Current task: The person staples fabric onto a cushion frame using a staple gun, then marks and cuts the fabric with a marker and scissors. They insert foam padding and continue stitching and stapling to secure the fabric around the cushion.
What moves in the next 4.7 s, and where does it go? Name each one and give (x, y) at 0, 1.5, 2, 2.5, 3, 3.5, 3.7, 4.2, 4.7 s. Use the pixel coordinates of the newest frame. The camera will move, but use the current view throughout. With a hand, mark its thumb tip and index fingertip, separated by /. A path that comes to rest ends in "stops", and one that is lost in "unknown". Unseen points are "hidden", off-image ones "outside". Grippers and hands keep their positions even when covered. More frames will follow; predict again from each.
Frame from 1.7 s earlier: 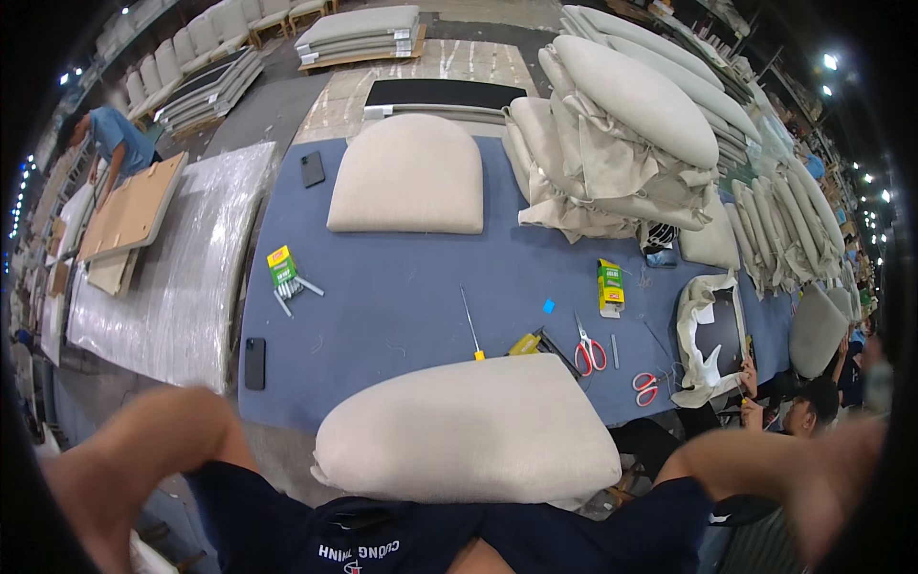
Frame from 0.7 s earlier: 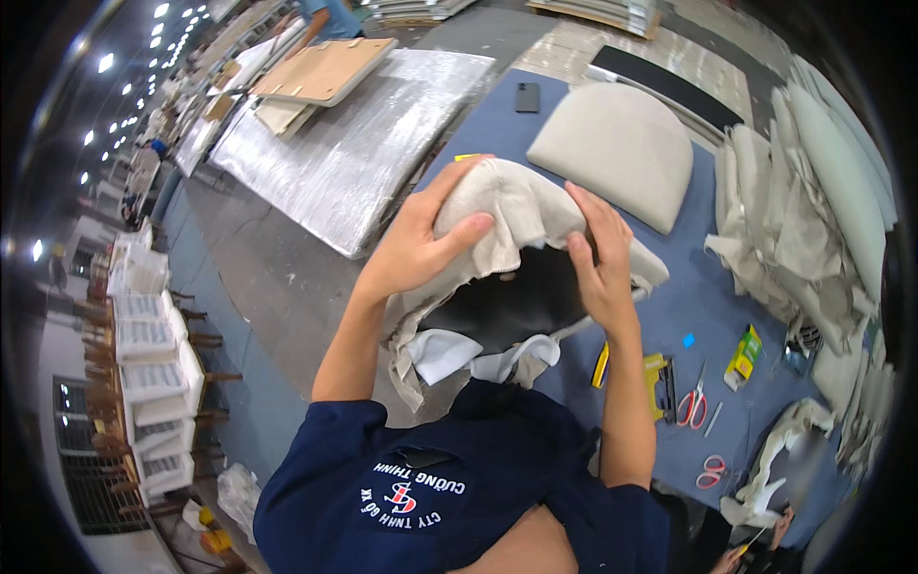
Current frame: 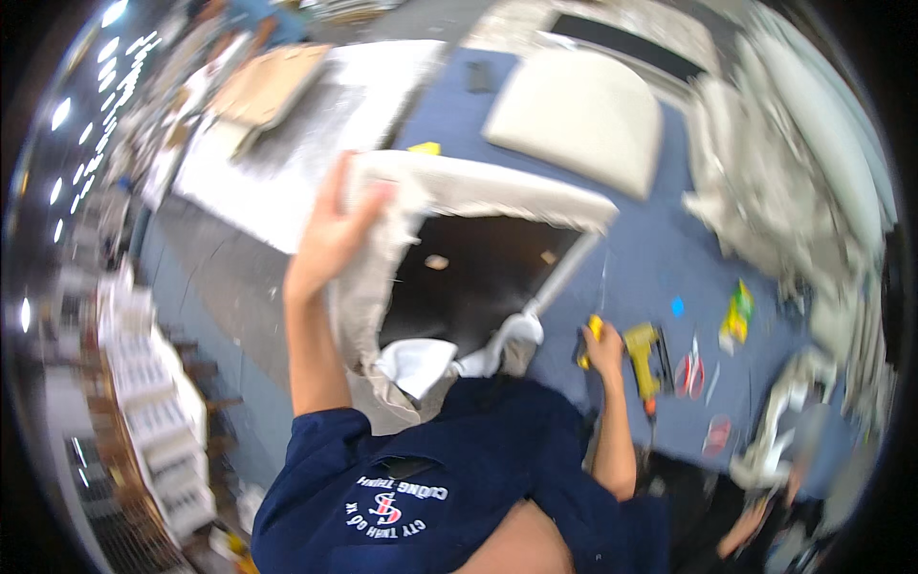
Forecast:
beige fabric-covered seat cushion with black underside: (459, 273) (418, 284) (418, 289) (417, 287) (417, 294) (420, 292) (421, 292) (424, 287) (437, 296)
long yellow-handled screwdriver: (594, 327) (549, 296) (557, 295) (579, 307) (573, 307) (569, 305) (569, 305) (576, 306) (533, 276)
left hand: (381, 193)/(373, 168) (436, 218)/(433, 159) (444, 214)/(435, 156) (457, 211)/(439, 164) (458, 214)/(435, 164) (461, 211)/(439, 163) (462, 211)/(440, 162) (467, 205)/(446, 159) (460, 236)/(438, 191)
right hand: (585, 326)/(596, 322) (548, 349)/(559, 335) (554, 352)/(565, 337) (576, 384)/(593, 370) (568, 376)/(584, 360) (563, 376)/(580, 360) (562, 375)/(579, 359) (568, 382)/(586, 367) (521, 280)/(533, 266)

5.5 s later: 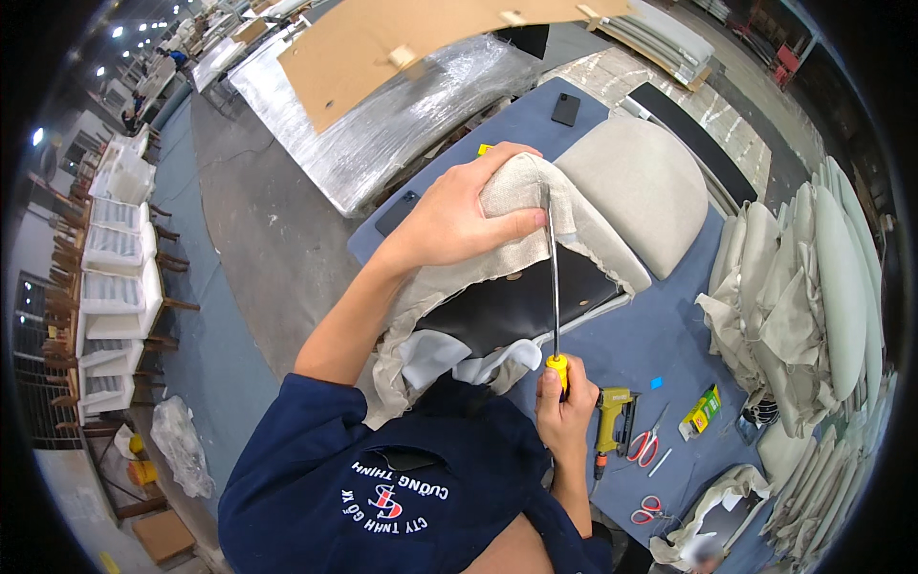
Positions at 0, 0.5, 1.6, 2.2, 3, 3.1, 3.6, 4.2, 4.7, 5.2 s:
beige fabric-covered seat cushion with black underside: (495, 284) (500, 282) (496, 262) (503, 272) (501, 282) (494, 286) (474, 302) (491, 292) stops
long yellow-handled screwdriver: (555, 316) (566, 319) (551, 309) (551, 289) (556, 291) (557, 292) (581, 282) (584, 298) (568, 324) (555, 323)
left hand: (537, 220)/(539, 165) (546, 219)/(546, 163) (555, 215)/(565, 180) (557, 227)/(570, 191) (532, 243)/(557, 198) (528, 250)/(555, 204) (506, 280)/(541, 220) (528, 257)/(552, 199) (532, 251)/(557, 200) (539, 251)/(562, 204)
right hand: (543, 370)/(546, 365) (559, 376)/(565, 370) (544, 360)/(543, 378) (531, 306)/(546, 306) (557, 318)/(562, 312) (561, 315)/(572, 309) (599, 304)/(624, 279) (594, 329)/(602, 325) (577, 357)/(574, 363) (561, 360)/(546, 365)

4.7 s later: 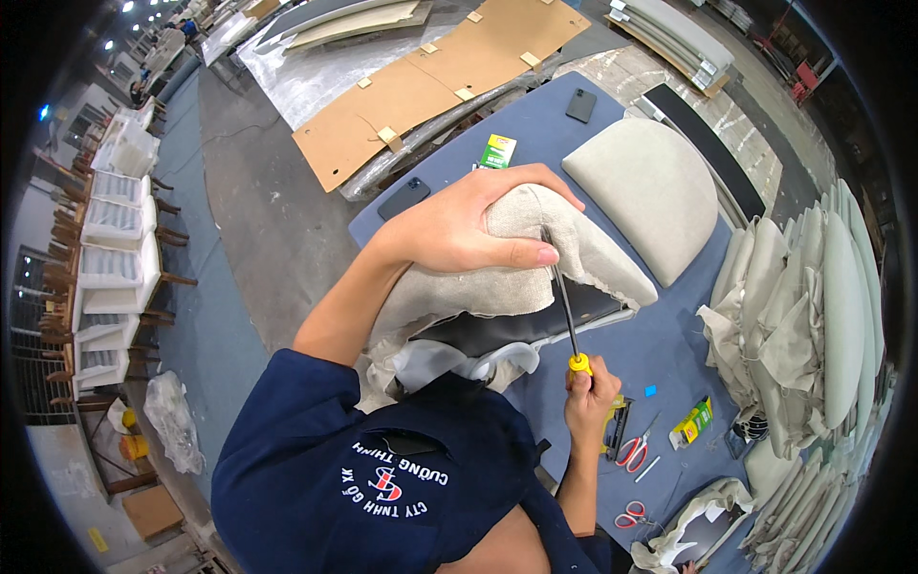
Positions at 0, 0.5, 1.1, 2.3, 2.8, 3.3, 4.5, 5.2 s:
beige fabric-covered seat cushion with black underside: (499, 298) (501, 296) (499, 293) (479, 302) (487, 301) (477, 282) (514, 287) (523, 293)
long yellow-handled screwdriver: (571, 330) (557, 329) (528, 305) (529, 310) (539, 309) (516, 330) (594, 422) (601, 496)
left hand: (544, 262)/(574, 209) (552, 262)/(578, 213) (526, 240)/(554, 194) (539, 245)/(562, 197) (550, 245)/(564, 199) (522, 220)/(546, 174) (450, 130)/(483, 131) (464, 154)/(487, 132)
right hand: (577, 365)/(573, 370) (561, 368)/(545, 369) (520, 332)/(515, 346) (527, 328)/(517, 339) (531, 329)/(530, 339) (529, 372)/(503, 366) (564, 431)/(569, 433) (581, 471)/(577, 470)

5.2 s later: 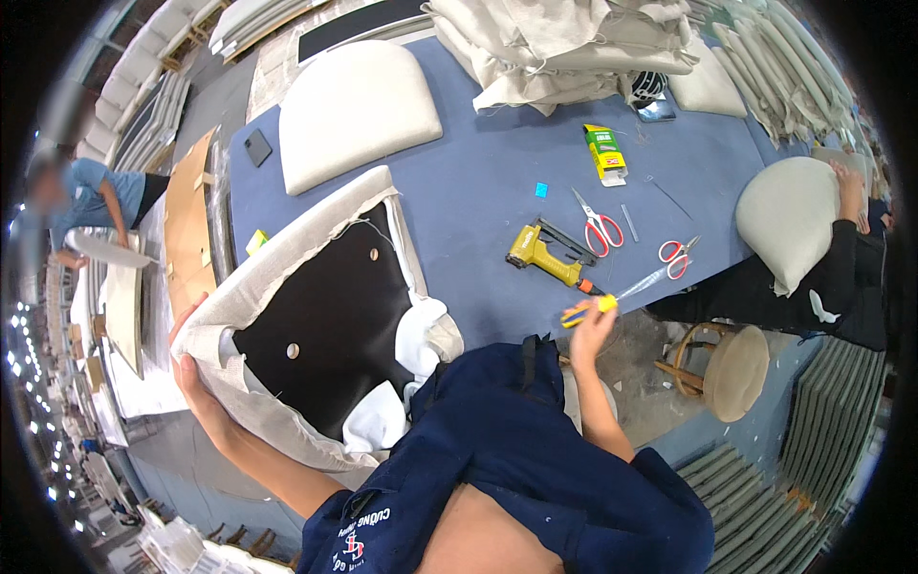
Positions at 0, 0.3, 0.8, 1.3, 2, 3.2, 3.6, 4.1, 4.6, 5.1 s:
beige fabric-covered seat cushion with black underside: (324, 319) (316, 319) (310, 311) (309, 315) (327, 345) (371, 381) (376, 409) (360, 431) (317, 401) (274, 366)
long yellow-handled screwdriver: (614, 298) (472, 266) stops
left hand: (181, 348)/(191, 300) (189, 369)/(194, 316) (189, 367)/(194, 310) (199, 355)/(196, 301) (248, 489)/(219, 429) (300, 525)/(296, 523) (264, 540)/(271, 539) (258, 537)/(259, 530) (249, 525)/(251, 514) (303, 382)/(246, 331)
right hand: (585, 299)/(585, 301) (494, 281)/(506, 276) (543, 193)/(553, 195) (559, 284)/(557, 276) (508, 225)/(511, 223) (463, 215)/(442, 220) (460, 366)/(435, 310) (439, 431)/(396, 379) (386, 305)/(367, 271) (409, 164)/(407, 148)

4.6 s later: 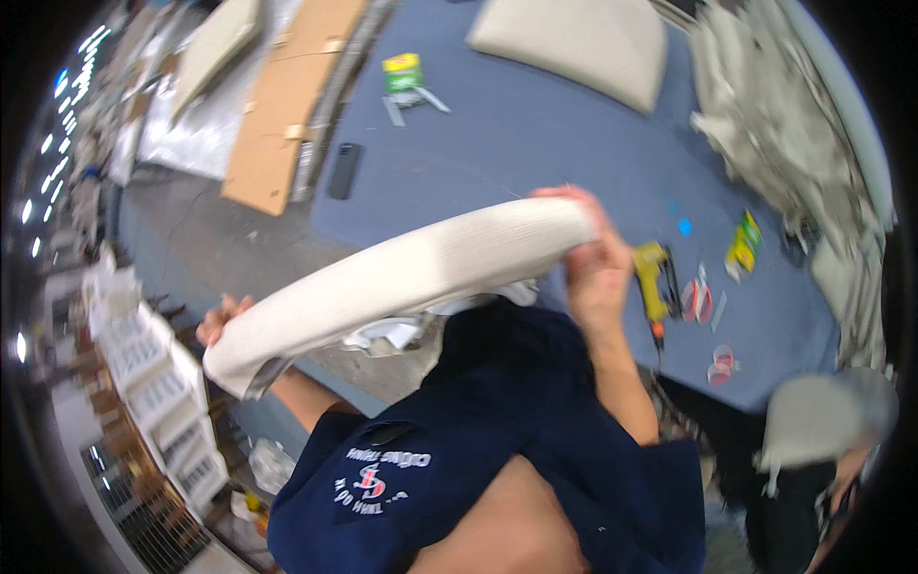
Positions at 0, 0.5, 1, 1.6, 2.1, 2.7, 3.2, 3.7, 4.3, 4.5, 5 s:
beige fabric-covered seat cushion with black underside: (402, 284) (455, 242) (515, 265) (539, 258) (585, 230) (638, 210) (586, 126) (471, 157) (606, 221) (612, 239) (594, 247)
small blue tailor's chalk: (684, 227) (684, 227) (684, 227) (684, 227) (684, 227) (702, 194) (739, 111) (661, 92) (769, 316) (770, 329) (769, 349)
left hand: (205, 362)/(214, 349) (467, 284)/(472, 171) (562, 283)/(640, 228) (577, 291)/(616, 267) (554, 328)/(584, 287) (621, 317)/(651, 289) (599, 99)/(586, 16) (577, 108)/(523, 23) (716, 298)/(741, 217) (716, 312)/(747, 241) (716, 340)/(745, 266)
right hand: (582, 252)/(563, 194) (684, 149)/(682, 130) (616, 267)/(644, 211) (598, 302)/(622, 260) (607, 299)/(608, 238) (678, 224)/(689, 220) (731, 114)/(728, 95) (658, 94)/(649, 81) (769, 322)/(794, 297) (771, 334)/(795, 314) (768, 352)/(795, 337)

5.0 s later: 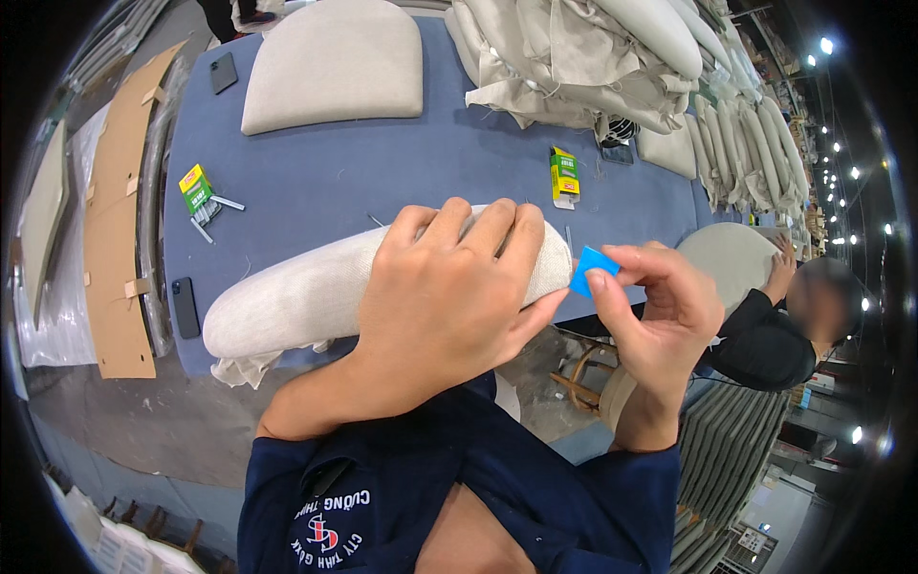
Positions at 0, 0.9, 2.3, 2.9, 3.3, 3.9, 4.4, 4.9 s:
beige fabric-covered seat cushion with black underside: (373, 291) (373, 290) (377, 323) (394, 312) (406, 318) (406, 281) (421, 304) (411, 310)
small blue tailor's chalk: (592, 270) (602, 273) (420, 141) (400, 152) (404, 153) (549, 269) (569, 275) (559, 274)
left hand: (534, 294)/(522, 218) (542, 296)/(531, 224) (413, 391)/(444, 309) (435, 354)/(463, 316) (443, 351)/(465, 323) (470, 326)/(497, 285) (512, 305)/(544, 285) (502, 308)/(542, 274)
right hand: (592, 274)/(609, 246) (598, 274)/(613, 252) (425, 135)/(431, 118) (401, 141)/(403, 123) (407, 142)/(408, 128) (549, 265)/(576, 228) (574, 273)/(601, 254) (565, 276)/(595, 255)

